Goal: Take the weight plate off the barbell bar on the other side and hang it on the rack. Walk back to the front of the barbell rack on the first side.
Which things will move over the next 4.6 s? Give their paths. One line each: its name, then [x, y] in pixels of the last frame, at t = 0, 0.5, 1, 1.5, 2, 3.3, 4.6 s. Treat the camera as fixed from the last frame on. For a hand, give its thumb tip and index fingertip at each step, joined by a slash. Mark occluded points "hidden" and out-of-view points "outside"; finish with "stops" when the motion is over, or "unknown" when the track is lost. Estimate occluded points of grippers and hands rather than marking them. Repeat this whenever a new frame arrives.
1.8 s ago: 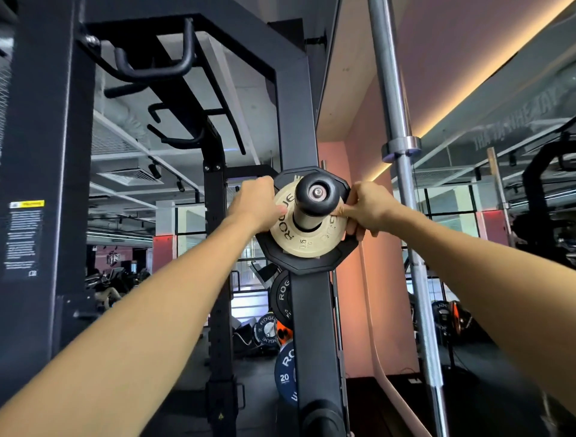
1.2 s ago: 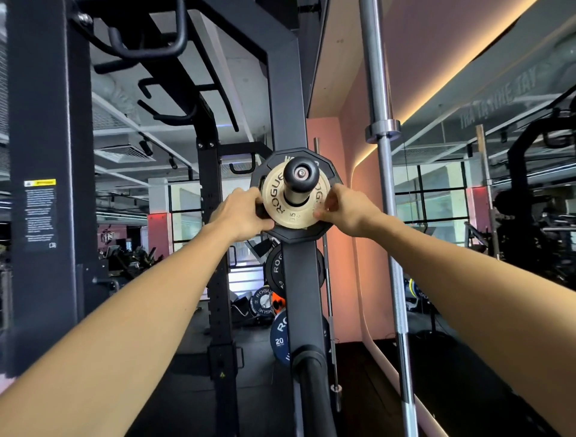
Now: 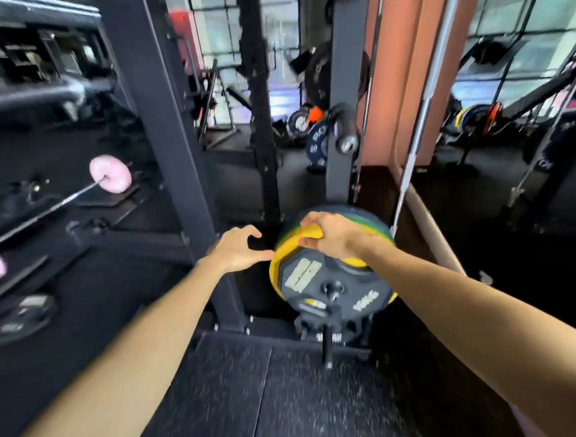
left hand: [274, 259]/[260, 243] outside outside outside outside outside [111, 168]/[112, 171]
right hand: [300, 246]/[302, 230] outside outside outside [10, 404]/[25, 403] [37, 244]/[45, 247] [134, 171]/[138, 174]

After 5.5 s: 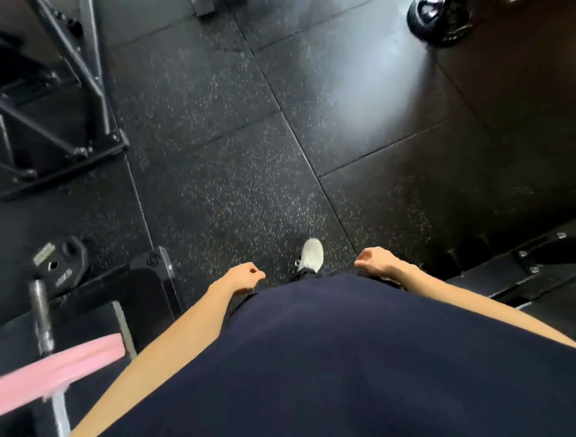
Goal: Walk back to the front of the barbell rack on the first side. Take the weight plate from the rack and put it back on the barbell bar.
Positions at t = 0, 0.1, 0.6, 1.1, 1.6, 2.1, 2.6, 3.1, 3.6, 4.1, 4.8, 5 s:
left hand: [264, 271]/[259, 275] [264, 233]/[260, 238] [296, 100]/[289, 110] [359, 5]/[353, 13] outside outside outside outside outside outside outside outside
right hand: [358, 264]/[364, 269] [359, 230]/[365, 236] [369, 120]/[371, 128] [413, 45]/[411, 51] outside outside outside outside outside outside outside outside

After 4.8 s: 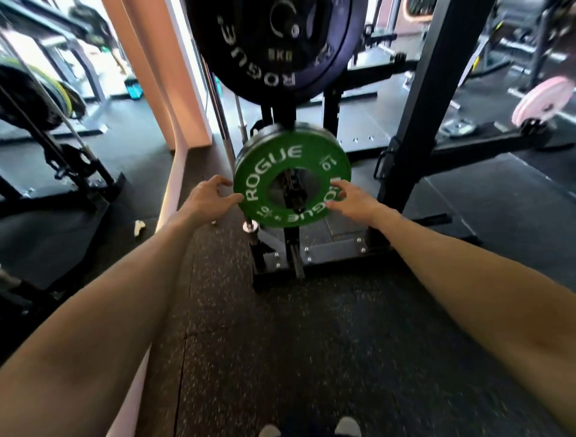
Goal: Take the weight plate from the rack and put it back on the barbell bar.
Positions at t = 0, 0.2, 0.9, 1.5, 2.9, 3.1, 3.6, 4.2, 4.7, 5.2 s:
left hand: [244, 193]/[233, 184] [235, 137]/[222, 124] outside outside outside outside outside outside unknown
right hand: [324, 203]/[331, 183] [327, 148]/[334, 125] outside outside outside outside outside outside outside outside

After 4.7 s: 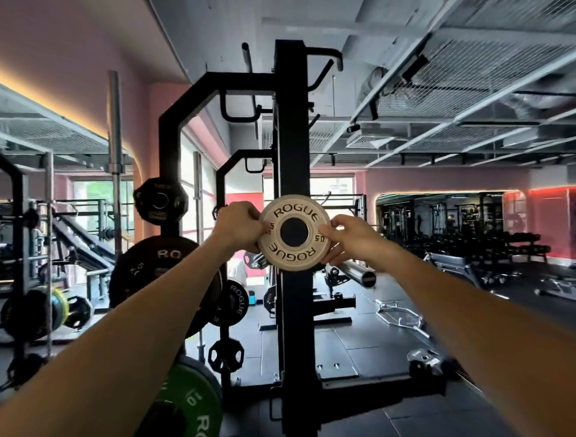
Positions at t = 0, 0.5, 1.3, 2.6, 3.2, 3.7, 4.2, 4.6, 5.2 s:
small white Rogue weight plate: [293, 232] [397, 260] [374, 276] [339, 262] [329, 256] stops
left hand: [268, 227]/[266, 224] [369, 256]/[364, 252] [351, 274]/[350, 270] [321, 262]/[324, 260] [314, 257]/[316, 255] [315, 256]/[314, 255] [329, 270]/[319, 262] [345, 281]/[338, 275] [429, 284]/[410, 279]
right hand: [322, 229]/[327, 235] [423, 255]/[425, 261] [391, 270]/[395, 274] [351, 260]/[354, 264] [339, 254]/[341, 256] [338, 253]/[340, 256] [353, 265]/[355, 259] [384, 273]/[384, 264] [468, 281]/[467, 268]

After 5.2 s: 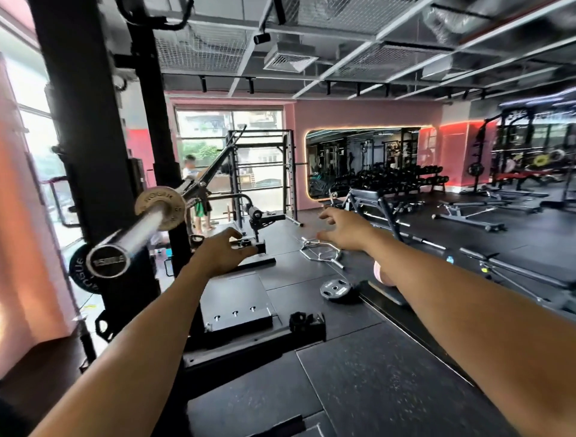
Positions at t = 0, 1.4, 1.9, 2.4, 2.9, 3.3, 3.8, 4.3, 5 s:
black barbell collar clamp: [300, 322] [299, 321] [304, 322] [313, 302] [313, 290] [260, 279] [118, 294] [103, 266] [132, 244]
left hand: [262, 246]/[245, 239] [303, 327]/[298, 320] [298, 327]/[299, 321] [305, 302]/[306, 299] [300, 270]/[297, 281] [249, 256]/[256, 267] [44, 270]/[99, 290] [53, 246]/[79, 272] [100, 229]/[119, 245]
right hand: [315, 237]/[322, 216] [317, 318]/[318, 312] [315, 314]/[314, 310] [327, 295]/[326, 299] [338, 275]/[335, 285] [290, 255]/[286, 268] [155, 272]/[136, 282] [131, 241]/[129, 253] [146, 225]/[153, 236]

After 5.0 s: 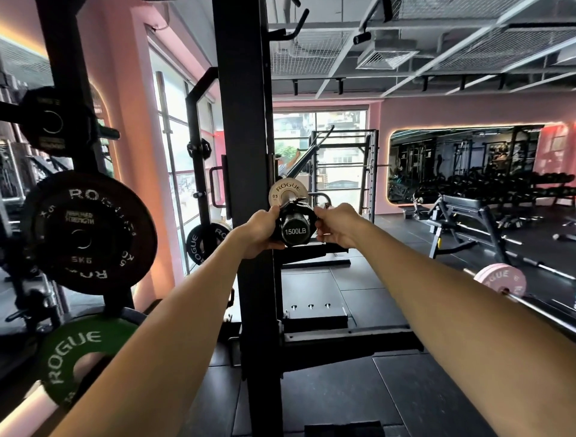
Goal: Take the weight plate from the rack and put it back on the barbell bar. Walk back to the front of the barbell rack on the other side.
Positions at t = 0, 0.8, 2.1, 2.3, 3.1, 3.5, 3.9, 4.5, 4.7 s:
black barbell collar clamp: [295, 223] [292, 201] [289, 195] [288, 194] [292, 193] [289, 197] [289, 197] hidden hidden
left hand: [278, 207]/[290, 221] [277, 193]/[282, 206] [282, 191]/[284, 195] [282, 189]/[287, 197] [292, 180]/[291, 189] [278, 209]/[277, 212] [292, 330]/[283, 333] outside outside
right hand: [310, 207]/[314, 217] [297, 192]/[305, 201] [291, 175]/[293, 190] [288, 176]/[289, 188] [300, 197]/[302, 199] [307, 213]/[301, 213] [323, 335]/[323, 327] outside outside

